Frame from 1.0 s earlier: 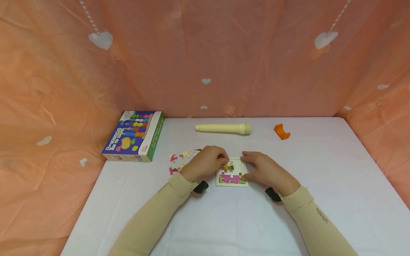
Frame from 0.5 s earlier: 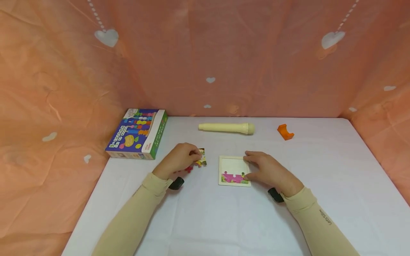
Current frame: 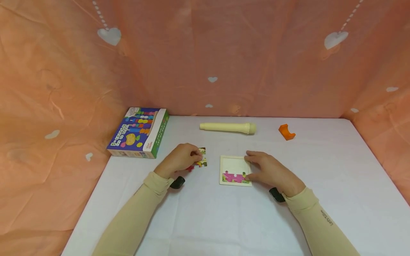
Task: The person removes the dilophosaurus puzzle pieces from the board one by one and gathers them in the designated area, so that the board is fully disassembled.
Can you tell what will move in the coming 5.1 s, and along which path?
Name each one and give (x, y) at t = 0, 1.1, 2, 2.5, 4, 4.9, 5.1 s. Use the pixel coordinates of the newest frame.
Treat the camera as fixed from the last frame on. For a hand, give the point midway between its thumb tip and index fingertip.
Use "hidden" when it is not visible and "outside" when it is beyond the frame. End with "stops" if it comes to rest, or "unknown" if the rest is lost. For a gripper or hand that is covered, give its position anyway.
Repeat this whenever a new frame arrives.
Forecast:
pink and green corner puzzle piece: (227, 178) (226, 178) hidden hidden (212, 176) (177, 180) (178, 181)
left hand: (199, 160) (223, 172) (226, 178) (226, 177) (210, 168) (175, 174) (176, 174)
right hand: (243, 168) (231, 166) stops

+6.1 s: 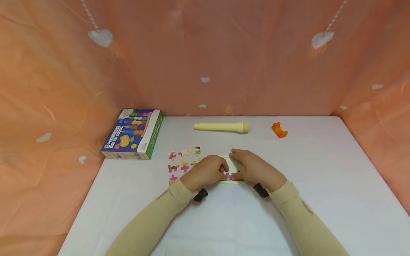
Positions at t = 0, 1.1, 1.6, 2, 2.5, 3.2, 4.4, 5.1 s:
mostly pink edge puzzle piece: (229, 176) (232, 177) (233, 176) (233, 176) (211, 175) (188, 178) stops
left hand: (225, 175) (227, 176) (228, 174) (227, 173) (208, 172) (184, 175) (192, 173) (235, 174)

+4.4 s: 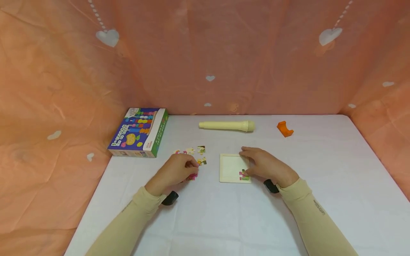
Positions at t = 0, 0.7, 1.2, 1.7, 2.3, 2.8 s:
green corner puzzle piece with pink patch: (244, 176) (245, 174) (244, 174) (243, 175) (244, 174) (234, 173)
left hand: (197, 171) (240, 173) (242, 174) (241, 171) (241, 169) (234, 166)

